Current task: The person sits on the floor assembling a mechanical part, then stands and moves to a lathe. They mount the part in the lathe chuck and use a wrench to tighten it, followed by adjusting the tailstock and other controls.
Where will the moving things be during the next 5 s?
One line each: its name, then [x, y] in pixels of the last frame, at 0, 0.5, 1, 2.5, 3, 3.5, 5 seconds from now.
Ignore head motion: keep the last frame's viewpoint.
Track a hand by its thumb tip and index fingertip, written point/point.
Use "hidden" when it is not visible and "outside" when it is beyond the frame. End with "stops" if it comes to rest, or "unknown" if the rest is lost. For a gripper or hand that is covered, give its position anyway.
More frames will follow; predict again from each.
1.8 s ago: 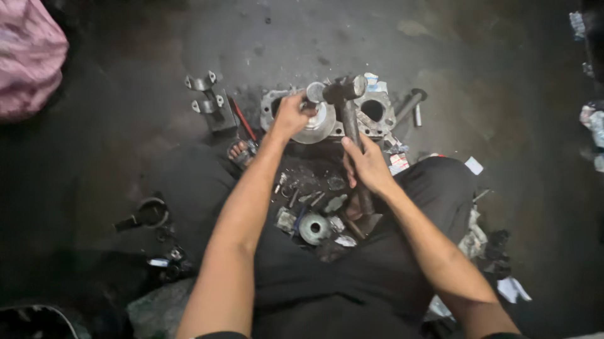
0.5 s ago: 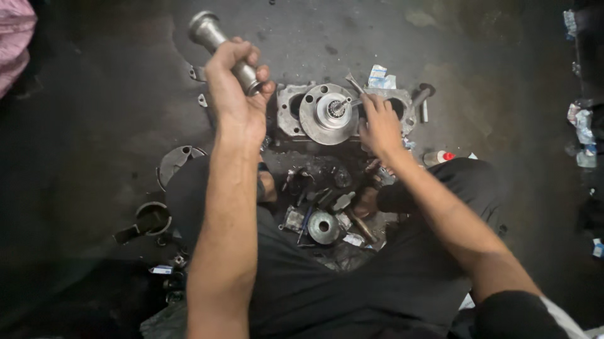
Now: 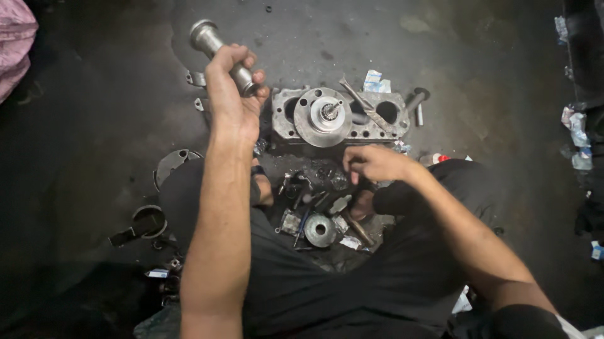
flanged steel driver sleeve: [224, 58] [451, 182] hidden hidden hidden hidden hidden
steel crankshaft assembly: [326, 114] [321, 125] [313, 124] [326, 91] [260, 95] [181, 100] [271, 85]
dirty white rag: [479, 235] [479, 235] [479, 235] [479, 235] [479, 235] [458, 223] [313, 140]
left hand: [240, 52]/[238, 51] [338, 127]/[331, 103] [339, 118]/[325, 102] [298, 71]/[309, 48] unknown
right hand: [354, 169]/[348, 171] [476, 155]/[445, 163] [434, 246]/[430, 249] [531, 211]/[501, 234] [556, 226]/[541, 236] [454, 232]/[468, 236] [347, 130]/[356, 111]

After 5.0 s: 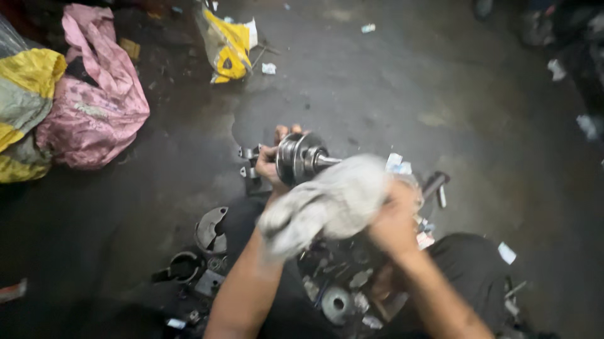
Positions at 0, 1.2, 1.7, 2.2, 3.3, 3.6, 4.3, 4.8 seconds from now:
steel crankshaft assembly: [302, 158] [305, 163] [324, 171] [318, 169] [309, 216] [300, 177] [145, 43] outside
dirty white rag: [326, 202] [325, 151] [501, 290] outside hidden hidden hidden hidden
left hand: [271, 148]/[283, 136] [282, 153]/[286, 149] [290, 156]/[297, 154] [284, 154]/[291, 154] [270, 199]/[278, 194] [276, 172]/[283, 166] outside outside
right hand: [354, 198]/[362, 183] [343, 142]/[353, 146] [532, 270]/[544, 290] outside [412, 257]/[403, 243] [427, 246]/[429, 236] [179, 77]/[193, 91] outside/[282, 18]

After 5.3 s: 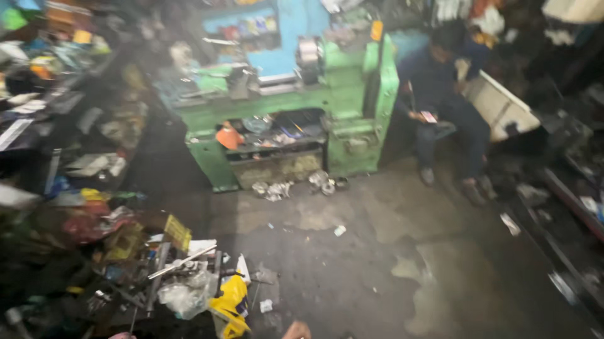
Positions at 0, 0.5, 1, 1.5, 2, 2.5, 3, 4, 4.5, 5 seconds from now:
steel crankshaft assembly: outside [336, 281] [295, 218] [284, 167] [277, 112] [269, 86] stops
left hand: [303, 329]/[309, 328] [325, 272]/[332, 271] [284, 203]/[286, 187] [257, 144]/[262, 146] [235, 196]/[234, 207] [228, 144]/[229, 154] [213, 144]/[215, 153] [187, 134]/[198, 141] [165, 126]/[173, 130] [101, 153]/[108, 156]
right hand: [328, 317]/[335, 329] [355, 264]/[368, 278] [311, 206]/[320, 214] [292, 153]/[298, 158] [281, 103]/[285, 105] [270, 76]/[272, 78] [270, 70]/[269, 76] [262, 76]/[259, 85] unknown

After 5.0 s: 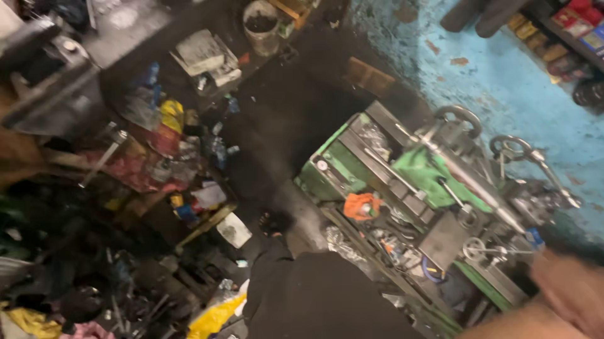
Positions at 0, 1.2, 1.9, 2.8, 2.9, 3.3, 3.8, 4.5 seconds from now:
left hand: [148, 279]/[163, 270] [291, 75]/[295, 76] [385, 33]/[393, 36] [468, 55]/[464, 64] [488, 66]/[483, 75] [577, 101]/[570, 111] [597, 169]/[593, 179] outside/[595, 218]
right hand: outside [306, 100]/[301, 115] [386, 9]/[374, 18] unknown

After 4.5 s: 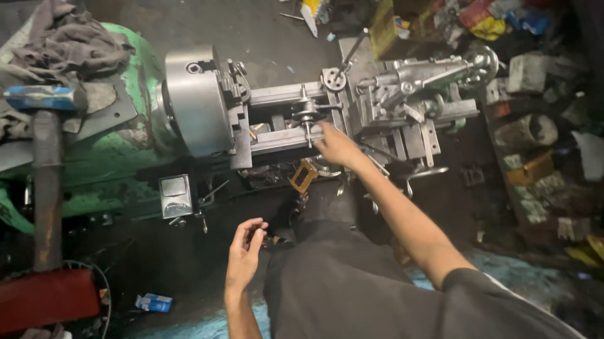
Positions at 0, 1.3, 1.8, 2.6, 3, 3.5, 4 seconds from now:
steel crankshaft assembly: [306, 115] [308, 117] [304, 139] [331, 126] [291, 106] [276, 108] [272, 104]
left hand: [261, 232]/[260, 220] [265, 187]/[257, 172] [289, 131]/[304, 123] [324, 136]/[285, 103] [196, 83]/[173, 68] [194, 85]/[173, 69] [249, 167]/[248, 161]
right hand: [313, 142]/[318, 121] [319, 104]/[331, 111] [333, 143]/[339, 164] [350, 112]/[329, 102] [306, 88]/[294, 89] [286, 89]/[272, 89] [285, 86]/[268, 86]

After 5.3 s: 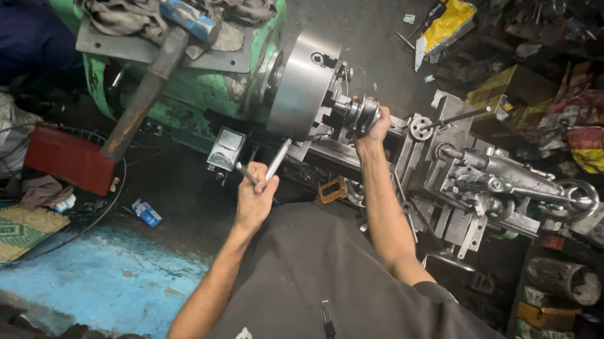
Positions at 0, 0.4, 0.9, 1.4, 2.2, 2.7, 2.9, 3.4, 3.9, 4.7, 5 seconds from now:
T-handle chuck wrench: [265, 175] [278, 170] [271, 173] [268, 176] [272, 163] [272, 174] [266, 193] [301, 37] outside [326, 16] [324, 14]
left hand: [275, 179]/[262, 188] [281, 178]/[281, 180] [277, 191]/[283, 178] [276, 178]/[229, 162] [270, 178]/[279, 170] [273, 190]/[273, 188] [268, 205]/[266, 204] [318, 3]/[295, 31] outside outside outside

